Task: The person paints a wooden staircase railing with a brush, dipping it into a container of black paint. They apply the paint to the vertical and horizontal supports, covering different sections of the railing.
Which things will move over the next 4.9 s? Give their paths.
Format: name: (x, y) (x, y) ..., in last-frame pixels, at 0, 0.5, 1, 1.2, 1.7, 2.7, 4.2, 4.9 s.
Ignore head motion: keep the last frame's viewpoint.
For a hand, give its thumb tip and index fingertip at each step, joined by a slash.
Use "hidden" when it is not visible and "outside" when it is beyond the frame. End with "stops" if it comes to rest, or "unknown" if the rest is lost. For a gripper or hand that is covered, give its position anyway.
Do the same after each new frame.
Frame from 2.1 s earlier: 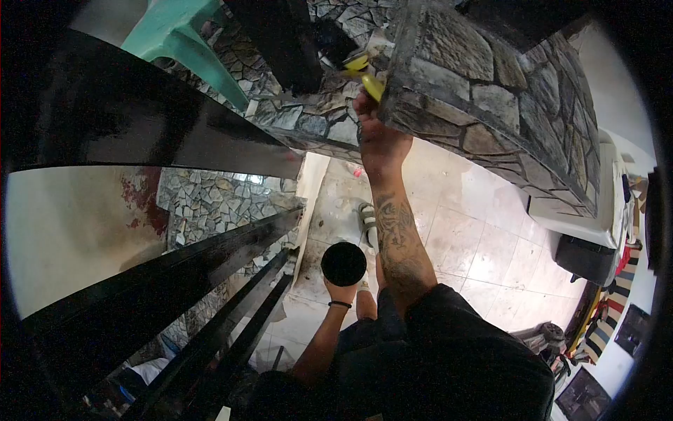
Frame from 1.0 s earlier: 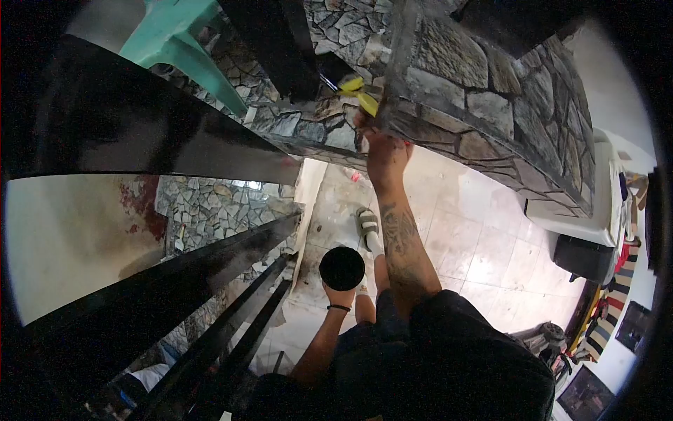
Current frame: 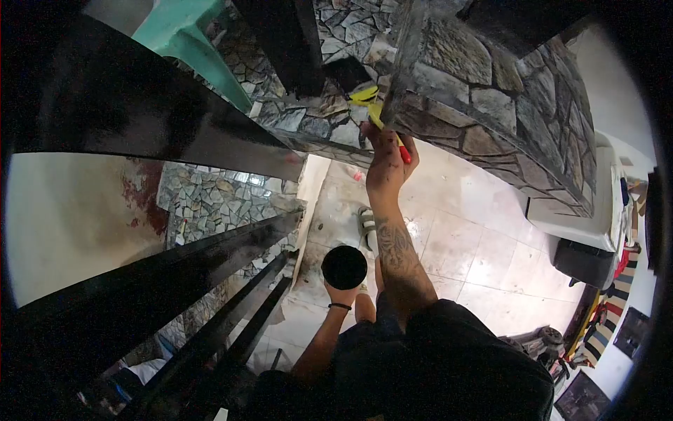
yellow paintbrush with red tip: (370, 104) (363, 122) (365, 103) (339, 169) outside (354, 5) hidden hidden
round container of black paint: (345, 267) (338, 273) (317, 297) (314, 295) (313, 295) (315, 300) (318, 298) (320, 302)
left hand: (344, 270)/(338, 254) (352, 275)/(338, 258) (335, 296)/(313, 280) (330, 301)/(308, 283) (333, 297)/(319, 283) (341, 298)/(320, 280) (342, 295)/(329, 279) (338, 298)/(321, 277)
right hand: (391, 134)/(396, 127) (397, 149)/(386, 133) (392, 133)/(381, 121) (353, 186)/(353, 166) outside outside unknown

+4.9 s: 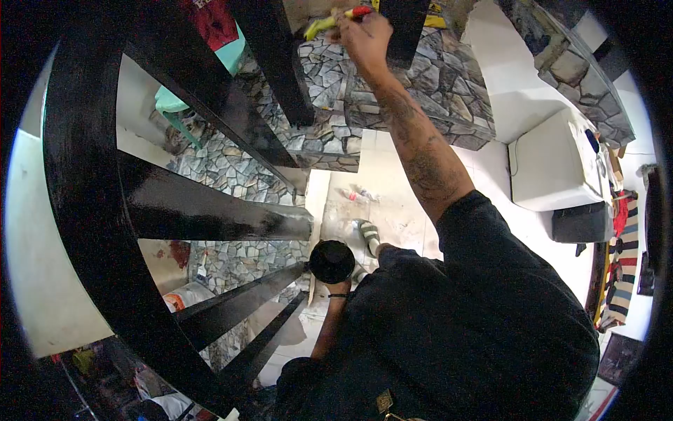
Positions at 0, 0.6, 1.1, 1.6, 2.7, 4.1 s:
yellow paintbrush with red tip: (327, 23) outside outside (339, 3) outside outside
right hand: (334, 14)/(337, 20) outside outside (353, 1)/(354, 1) outside outside

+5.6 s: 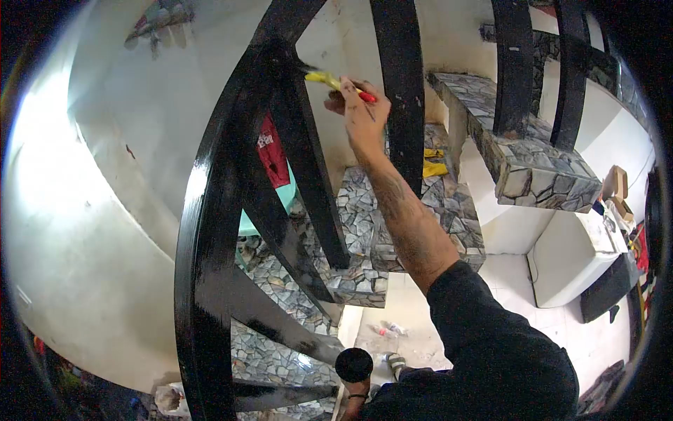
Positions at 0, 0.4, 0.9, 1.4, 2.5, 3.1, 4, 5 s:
yellow paintbrush with red tip: (331, 81) (335, 62) (336, 59) (348, 151) (354, 163) (383, 196) (308, 44) (292, 122)
round container of black paint: (353, 365) (355, 366) (353, 364) (355, 364) (357, 365) (354, 372) (374, 381) (347, 378)
left hand: (369, 363)/(358, 351) (370, 362)/(359, 350) (370, 364)/(360, 353) (368, 365)/(361, 357) (371, 365)/(359, 355) (372, 372)/(359, 361) (394, 387)/(378, 375) (360, 388)/(342, 373)
right hand: (346, 82)/(340, 83) (354, 62)/(347, 65) (358, 60)/(351, 62) (354, 137)/(358, 144) (363, 148)/(366, 155) (406, 194)/(403, 189) (315, 59)/(311, 41) (296, 135)/(296, 124)

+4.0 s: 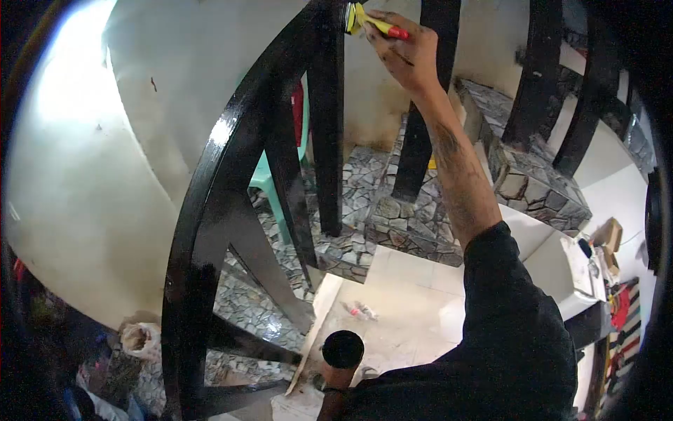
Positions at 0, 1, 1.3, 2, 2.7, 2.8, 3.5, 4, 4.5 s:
yellow paintbrush with red tip: (367, 20) (332, 80) (326, 52) (324, 90) (317, 108) (312, 109) (319, 93) (325, 115) (321, 105)
round container of black paint: (343, 349) (318, 339) (320, 338) (320, 340) (317, 338) (316, 339) (321, 339) (316, 336) (317, 333)
left hand: (361, 359)/(348, 344) (328, 351)/(315, 333) (327, 346)/(319, 332) (328, 350)/(317, 334) (331, 352)/(322, 334) (331, 353)/(323, 334) (336, 352)/(331, 338) (334, 351)/(327, 334) (333, 345)/(328, 331)
right hand: (369, 33)/(370, 19) (333, 92)/(334, 83) (326, 64)/(324, 53) (332, 100)/(329, 94) (332, 139)/(316, 126) (327, 142)/(313, 131) (323, 125)/(312, 111) (318, 143)/(313, 127) (313, 132)/(307, 120)

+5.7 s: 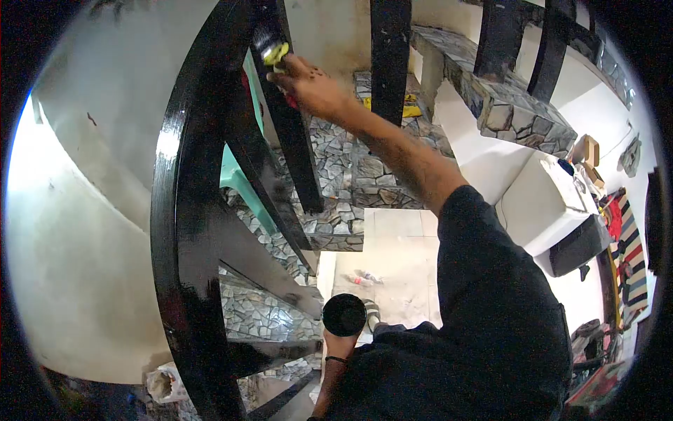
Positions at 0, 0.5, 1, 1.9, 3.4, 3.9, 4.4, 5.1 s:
yellow paintbrush with red tip: (278, 61) (276, 80) (287, 112) (297, 116) (378, 281) (390, 296) (401, 276) (389, 286)
round container of black paint: (344, 315) (347, 312) (347, 313) (348, 313) (332, 305) (361, 301) (377, 288) (371, 287)
left hand: (364, 322)/(352, 308) (365, 321)/(358, 306) (364, 321)/(355, 307) (355, 318)/(346, 308) (344, 317)/(322, 305) (365, 304)/(345, 292) (381, 297)/(360, 279) (374, 295)/(350, 280)
right hand: (286, 91)/(270, 74) (289, 104)/(267, 92) (299, 141)/(282, 127) (306, 141)/(297, 125) (404, 288)/(401, 275) (407, 302)/(395, 293) (422, 287)/(406, 279) (406, 298)/(395, 288)

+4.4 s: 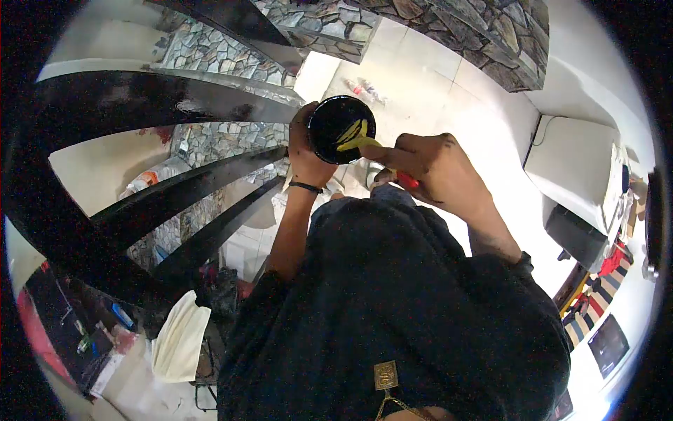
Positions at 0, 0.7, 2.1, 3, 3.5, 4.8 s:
yellow paintbrush with red tip: (366, 143) (337, 152) (267, 186) (277, 189) (290, 188) (310, 186)
round container of black paint: (341, 129) (329, 128) (274, 144) (280, 153) (285, 144) (284, 138)
left hand: (344, 143)/(319, 111) (330, 140)/(301, 108) (291, 161)/(264, 130) (288, 160)/(262, 136) (296, 155)/(271, 131) (292, 150)/(268, 129)
right hand: (391, 179)/(371, 154) (356, 184)/(342, 162) (283, 209)/(276, 196) (298, 197)/(294, 187) (321, 201)/(310, 189) (347, 208)/(340, 197)

